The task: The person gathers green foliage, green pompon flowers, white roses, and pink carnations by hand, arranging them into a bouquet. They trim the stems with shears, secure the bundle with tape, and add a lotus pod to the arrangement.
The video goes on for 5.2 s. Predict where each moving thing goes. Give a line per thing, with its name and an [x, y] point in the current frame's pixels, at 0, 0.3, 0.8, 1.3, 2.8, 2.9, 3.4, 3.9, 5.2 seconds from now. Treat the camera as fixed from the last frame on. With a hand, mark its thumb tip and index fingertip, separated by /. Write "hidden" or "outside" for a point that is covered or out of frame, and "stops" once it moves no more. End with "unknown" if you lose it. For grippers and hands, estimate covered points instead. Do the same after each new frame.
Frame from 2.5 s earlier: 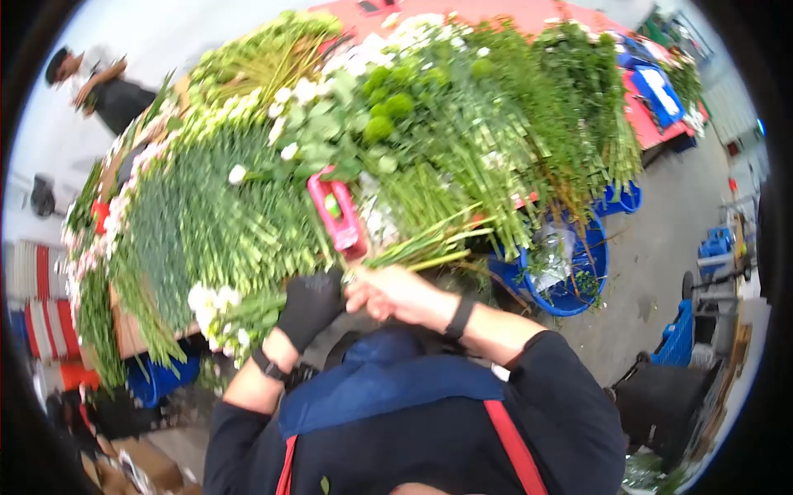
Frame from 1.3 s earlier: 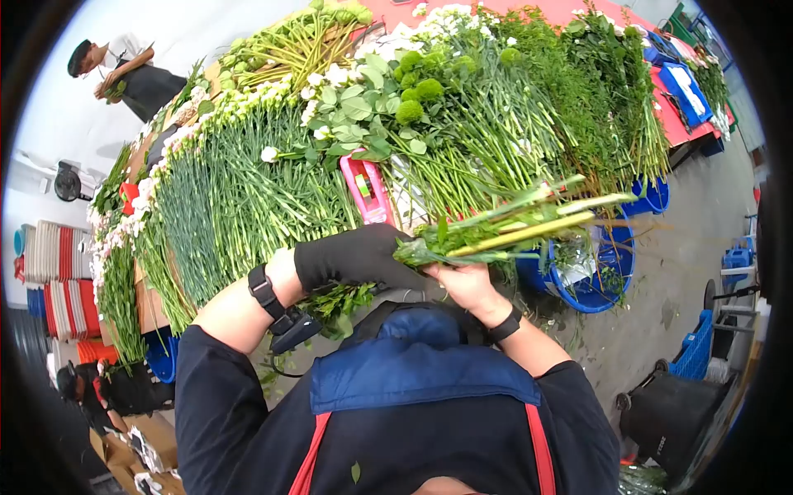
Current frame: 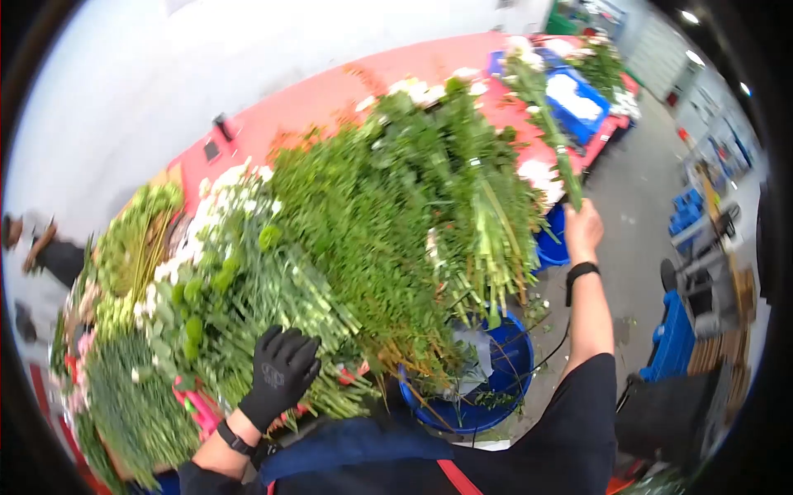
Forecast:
mixed bouquet with white flowers: [545, 121] [491, 158] [492, 172] stops
bunch of green foliage and flowers: hidden hidden hidden [359, 220] [228, 424] [232, 421] [240, 415] [239, 403] [195, 433]
green foliage sprig: hidden hidden hidden hidden hidden hidden [413, 244] [372, 308] hidden
left hand: [316, 363]/[318, 342] [300, 368]/[294, 344] [302, 381]/[298, 359] [269, 417]/[259, 399] [244, 430]/[256, 416] [243, 430]/[254, 417] [247, 425]/[250, 406] [261, 411]/[276, 398] [183, 414]/[204, 409]
right hand: [569, 207]/[578, 207] [514, 205]/[523, 200] [370, 289]/[372, 287] [354, 269]/[357, 264] [330, 344]/[349, 340] [340, 341]/[357, 337] [422, 283]/[430, 275] [396, 359]/[396, 356] [285, 401]/[293, 397]

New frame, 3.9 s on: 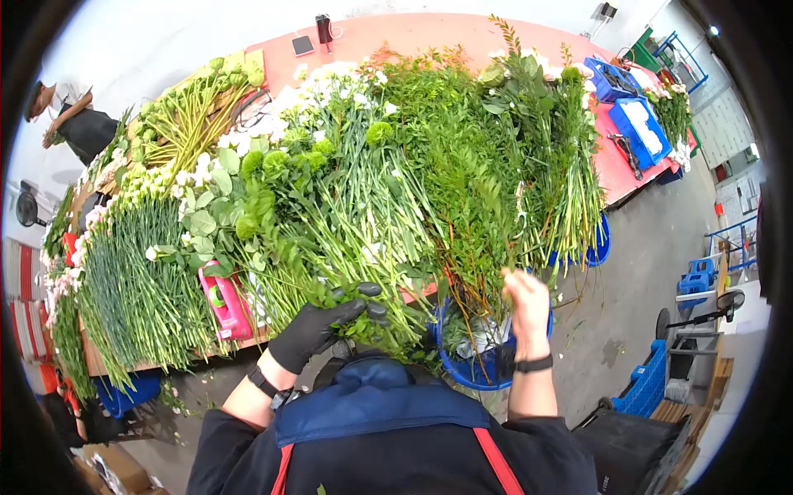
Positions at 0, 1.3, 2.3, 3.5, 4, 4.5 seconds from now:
bunch of green foliage and flowers: [328, 291] [238, 327] [244, 300] [226, 319] [227, 324] [244, 316]
white spray carnation stem: hidden hidden [380, 167] [364, 247] [275, 311] [245, 312]
left hand: [361, 303]/[376, 291] [231, 300]/[261, 297] [258, 301]/[282, 287] [239, 331]/[269, 323] [244, 357]/[265, 326] [251, 365]/[255, 334]
right hand: [506, 276]/[501, 274] [362, 302]/[368, 301] [385, 198]/[394, 199] [398, 372]/[401, 374] [346, 427]/[345, 421] [334, 390]/[339, 382]

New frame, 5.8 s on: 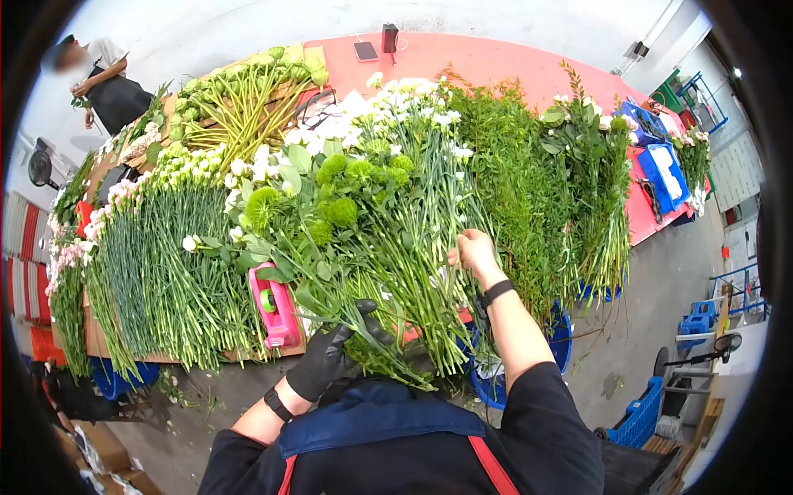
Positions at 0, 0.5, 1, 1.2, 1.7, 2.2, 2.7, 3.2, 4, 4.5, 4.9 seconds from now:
bunch of green foliage and flowers: [322, 301] [325, 304] [349, 303] [346, 302] [336, 306] [324, 312] [308, 317] [321, 314] [311, 319] [321, 317] [325, 316]
white spray carnation stem: [325, 297] [325, 300] [348, 296] [346, 300] [335, 302] [324, 310] [308, 317] [321, 311] [311, 316] [321, 317] [324, 313]
white spray carnation stem: [463, 223] [481, 217] [485, 219] [474, 223] [471, 222] [482, 224] hidden hidden hidden hidden hidden
white spray carnation stem: hidden hidden hidden hidden hidden [435, 210] [431, 194] [422, 194] [447, 174] [460, 162] [510, 187]
left hand: [346, 321]/[372, 308] [353, 329]/[374, 310] [370, 331]/[389, 312] [373, 336]/[388, 313] [357, 330]/[377, 314] [347, 339]/[363, 321] [337, 337]/[352, 322] [359, 341]/[369, 322] [343, 341]/[359, 322] [346, 341]/[363, 322] [347, 337]/[365, 319]
right hand: [459, 234]/[458, 232] [493, 253]/[497, 250] [495, 311]/[490, 302] [488, 316]/[482, 307] [482, 309]/[490, 296] [439, 227]/[437, 220] [419, 205]/[423, 208] [414, 201]/[412, 205] [441, 195]/[447, 186] [471, 201]/[476, 187] [516, 221]/[519, 208]

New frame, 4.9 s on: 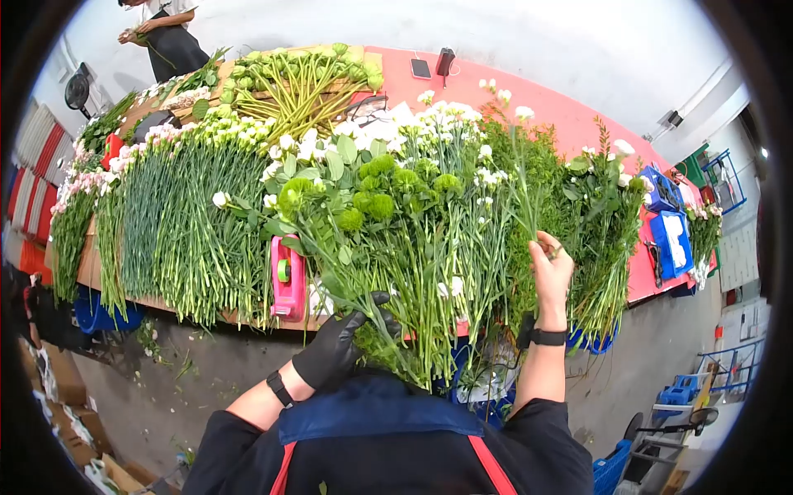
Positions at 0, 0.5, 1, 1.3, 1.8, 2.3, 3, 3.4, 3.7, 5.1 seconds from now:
bunch of green foliage and flowers: [347, 287] [358, 289] [392, 281] [401, 276] [425, 268] [391, 273] [373, 285] [339, 269] [228, 283] [216, 290]
white spray carnation stem: [347, 285] [359, 286] [392, 278] [402, 273] [434, 262] hidden hidden hidden hidden hidden
white spray carnation stem: [530, 213] [498, 257] [527, 250] [513, 253] [479, 272] [526, 237] [407, 278] [363, 273] [236, 275] [211, 274]
left hand: [364, 310]/[382, 300] [373, 311]/[392, 302] [407, 309]/[419, 295] [401, 338]/[425, 296] [419, 322]/[441, 283] [409, 285]/[424, 279] [396, 322]/[398, 295] [350, 274]/[362, 256] [236, 310]/[262, 294] [240, 302]/[262, 297]
right hand: [531, 243]/[534, 233] [488, 278]/[496, 276] [516, 298]/[512, 294] [505, 325]/[496, 317] [445, 349]/[454, 342] [511, 303]/[508, 301] [416, 362]/[422, 368] [372, 330]/[391, 346] [295, 361]/[310, 366] [372, 269]/[376, 262]

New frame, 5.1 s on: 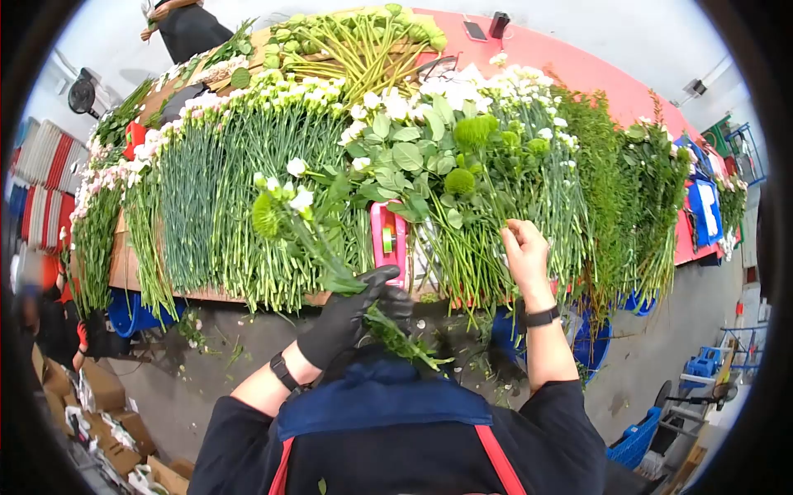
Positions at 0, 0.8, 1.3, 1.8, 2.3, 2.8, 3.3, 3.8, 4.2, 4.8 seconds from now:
bunch of green foliage and flowers: [337, 272] [286, 271] [258, 270] [254, 258] [246, 269] [222, 287] [198, 289] [214, 271] [248, 264] [268, 256]
white spray carnation stem: [328, 254] [271, 263] [248, 259] [246, 250] hidden hidden hidden hidden hidden hidden
green pompon flower stem: [493, 198] [295, 259] [264, 255] [259, 241] hidden hidden hidden hidden hidden hidden
leafy white roses: hidden [412, 173] [392, 165] [308, 218] [260, 235] [232, 252] [224, 241] [464, 155] [514, 168] [309, 228]
left hand: [377, 283]/[395, 273] [311, 268]/[326, 256] [283, 283]/[301, 263] [281, 274]/[291, 259] [282, 289]/[280, 275] [252, 305]/[253, 286] [219, 301]/[222, 284] [236, 270]/[259, 262] [297, 272]/[314, 254] [305, 275]/[316, 257]
right hand: [504, 232]/[506, 225] [441, 214]/[445, 212] [415, 213]/[420, 205] [358, 301]/[352, 294] [302, 294]/[299, 285] [270, 308]/[266, 298] [259, 299]/[258, 295] [464, 227]/[466, 219] [541, 224]/[546, 219] [344, 298]/[341, 291]

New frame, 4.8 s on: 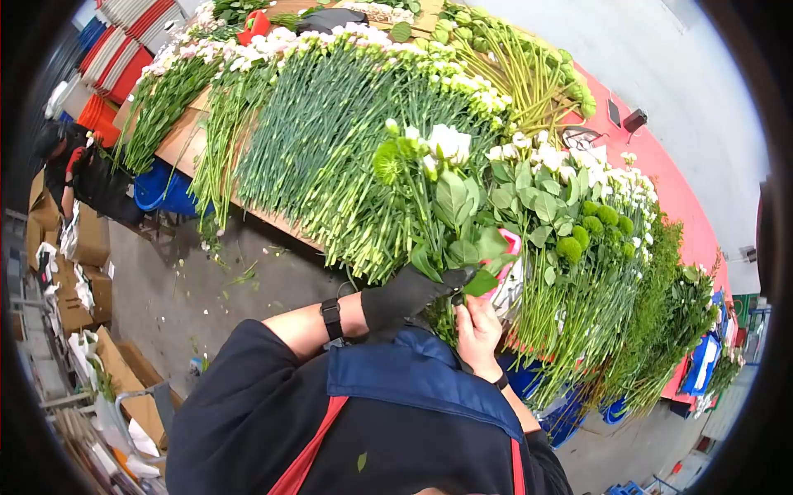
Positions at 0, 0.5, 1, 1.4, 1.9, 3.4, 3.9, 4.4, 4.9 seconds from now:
bunch of green foliage and flowers: [431, 241] [357, 228] [289, 206] [277, 194] [310, 182] [329, 176] [239, 209] [176, 251] [170, 205]
leafy white roses: [461, 229] [372, 216] [298, 197] [283, 187] [315, 174] [333, 166] [241, 198] [173, 245] [169, 197]
green lotus pod on stem: hidden hidden hidden hidden hidden [577, 98] [365, 176] [210, 243] [167, 202]
left hand: [469, 282]/[477, 267] [380, 265]/[393, 248] [311, 242]/[325, 228] [295, 219]/[309, 213] [328, 207]/[341, 202] [347, 236]/[361, 197] [258, 252]/[266, 226] [191, 284]/[198, 265] [185, 222]/[195, 222]
right hand: [461, 307]/[463, 300] [394, 300]/[395, 291] [426, 194]/[430, 191] [422, 175]/[430, 173] [376, 284]/[375, 278] [554, 132]/[556, 139] [347, 301]/[344, 303] [233, 316]/[233, 305] [287, 173]/[294, 173]

